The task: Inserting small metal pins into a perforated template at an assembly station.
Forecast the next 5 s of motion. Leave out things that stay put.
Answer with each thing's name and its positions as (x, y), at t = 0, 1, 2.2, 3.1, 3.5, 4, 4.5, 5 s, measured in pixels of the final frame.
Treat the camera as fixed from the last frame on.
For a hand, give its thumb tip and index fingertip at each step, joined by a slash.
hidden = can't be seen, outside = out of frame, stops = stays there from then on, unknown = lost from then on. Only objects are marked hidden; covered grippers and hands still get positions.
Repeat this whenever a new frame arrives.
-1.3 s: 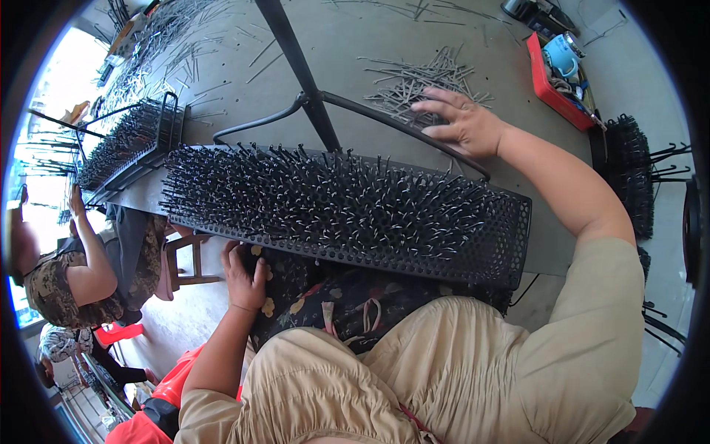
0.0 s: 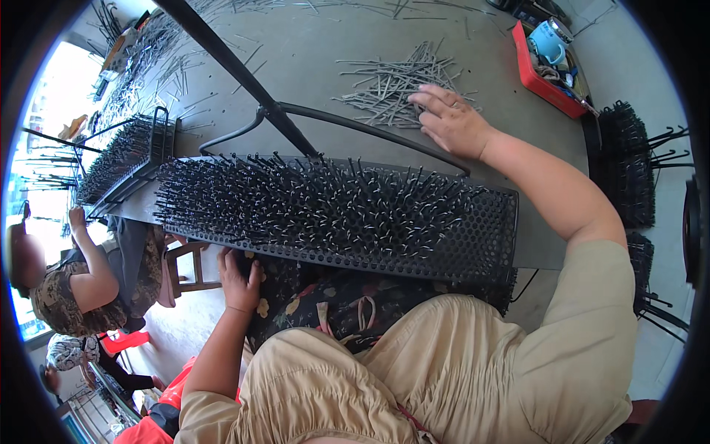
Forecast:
bunch of thin grey metal pins: (402, 87) (391, 88) (384, 90) (384, 33) (477, 9) (428, 90) (433, 91) (432, 94)
right hand: (429, 131)/(430, 126) (411, 102)/(389, 67) (390, 99)/(376, 78) (391, 53)/(395, 38) outside (425, 96)/(424, 75) (435, 100)/(428, 71) (454, 106)/(434, 79)

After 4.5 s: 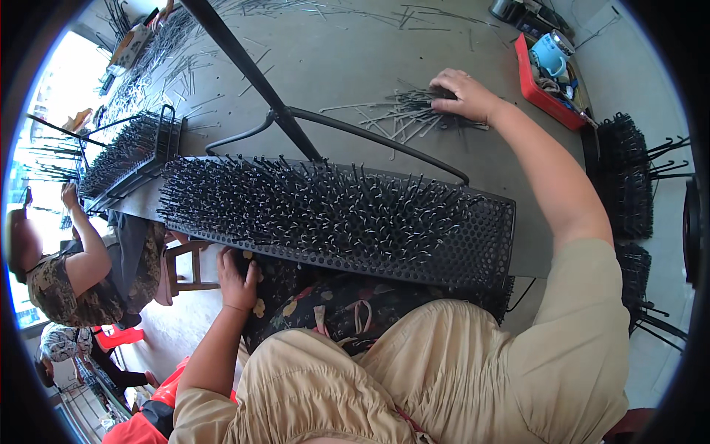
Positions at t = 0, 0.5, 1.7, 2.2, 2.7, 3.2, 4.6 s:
bunch of thin grey metal pins: (435, 101) (434, 104) (489, 70) (487, 82) (488, 60) (476, 79) (531, 87)
right hand: (437, 111)/(431, 81) (456, 117)/(437, 89) (472, 65)/(484, 60) (469, 74)/(491, 58) (472, 48)/(490, 30) (462, 77)/(478, 57) (533, 69)/(532, 73)

